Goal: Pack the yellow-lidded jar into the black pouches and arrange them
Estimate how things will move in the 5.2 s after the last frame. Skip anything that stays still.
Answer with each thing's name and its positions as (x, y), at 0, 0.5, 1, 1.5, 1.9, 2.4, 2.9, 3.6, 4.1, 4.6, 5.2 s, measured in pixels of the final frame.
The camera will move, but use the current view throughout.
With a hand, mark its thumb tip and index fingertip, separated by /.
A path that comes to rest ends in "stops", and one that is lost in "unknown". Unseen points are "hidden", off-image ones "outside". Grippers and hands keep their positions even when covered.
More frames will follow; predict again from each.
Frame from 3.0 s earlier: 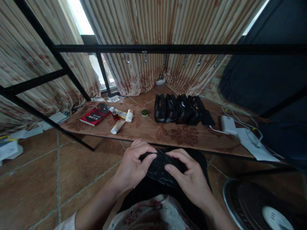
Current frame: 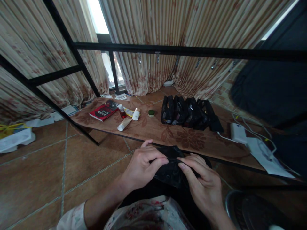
black mesh pouch: (170, 166) (171, 168) (173, 166) (168, 149) (168, 151) (162, 147) (166, 166) (169, 169) (171, 169) (169, 167) (168, 170)
left hand: (167, 159)/(167, 166) (165, 160)/(167, 159) (160, 150)/(159, 142) (173, 159)/(164, 143) (171, 164)/(164, 144) (163, 163)/(169, 158) (168, 167)/(170, 160) (167, 159)/(169, 162) (165, 159)/(167, 163) (165, 161)/(166, 153) (162, 159)/(162, 163)
right hand: (179, 164)/(175, 161) (185, 166)/(181, 163) (186, 159)/(182, 157) (176, 160)/(172, 158) (174, 164)/(174, 159) (170, 162)/(166, 151) (170, 159)/(170, 161) (173, 157)/(172, 162) (179, 154)/(173, 152) (175, 157)/(173, 157) (175, 159)/(172, 158)

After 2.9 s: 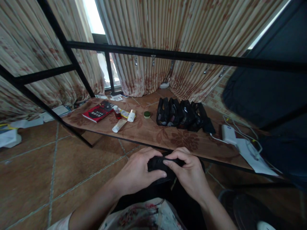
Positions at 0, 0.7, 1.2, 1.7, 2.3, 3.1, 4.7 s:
black mesh pouch: (161, 168) (163, 171) (165, 171) (163, 169) (162, 172) (158, 173) (149, 157)
left hand: (162, 169)/(165, 162) (161, 160)/(163, 163) (159, 161)/(162, 165) (159, 163)/(160, 155) (157, 161)/(157, 165) (153, 158)/(154, 163) (137, 137)/(141, 140)
right hand: (165, 160)/(165, 163) (167, 159)/(166, 164) (173, 155)/(167, 153) (169, 158)/(167, 159) (169, 160)/(167, 159) (164, 162)/(162, 165) (165, 164)/(164, 172)

